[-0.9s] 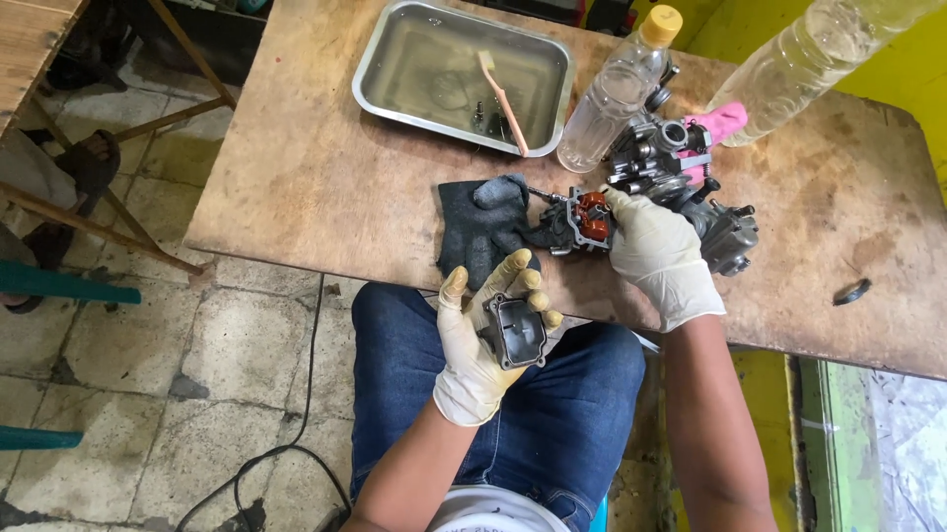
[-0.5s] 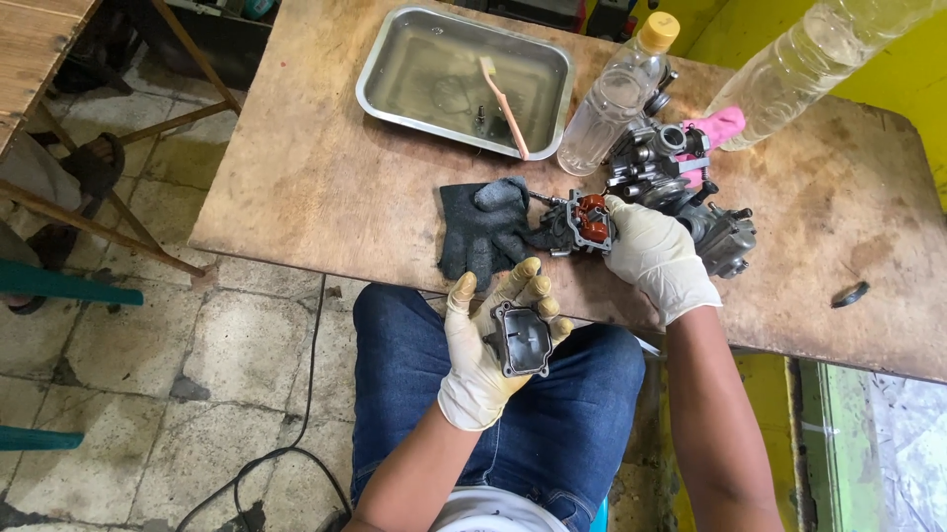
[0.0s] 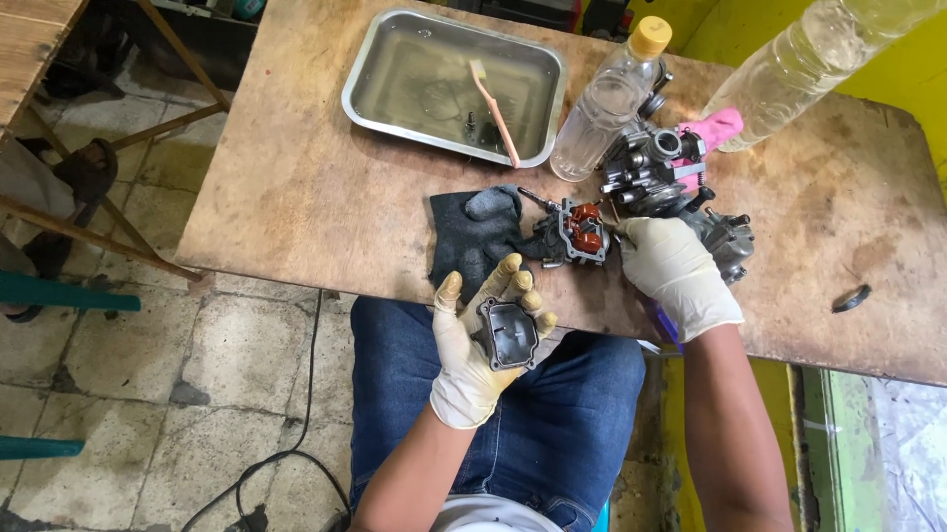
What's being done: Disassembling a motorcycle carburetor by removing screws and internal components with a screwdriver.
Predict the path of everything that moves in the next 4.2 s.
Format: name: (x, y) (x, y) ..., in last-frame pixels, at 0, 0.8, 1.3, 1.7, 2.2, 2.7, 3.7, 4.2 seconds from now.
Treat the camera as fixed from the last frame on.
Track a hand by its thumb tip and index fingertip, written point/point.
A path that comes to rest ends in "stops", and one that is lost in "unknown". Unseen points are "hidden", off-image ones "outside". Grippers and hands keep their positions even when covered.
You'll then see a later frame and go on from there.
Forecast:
dark metal carburetor float bowl: (507, 334) (522, 311) (517, 300) (511, 293) (509, 278) (510, 277) (512, 283) (513, 285)
thin wooden stick: (616, 226) (631, 216) (649, 244) hidden hidden hidden (611, 163) (553, 209)
left hand: (456, 277)/(515, 259) (467, 257)/(529, 235) (461, 245)/(524, 223) (458, 235)/(515, 219) (455, 228)/(512, 203) (462, 227)/(513, 203) (466, 233)/(515, 207) (468, 229)/(519, 212)
right hand: (626, 241)/(621, 239) (634, 240)/(646, 240) (654, 268)/(652, 245) (667, 237)/(770, 160) (567, 230)/(613, 201) (634, 184)/(641, 156) (618, 192)/(616, 169) (582, 230)/(585, 214)

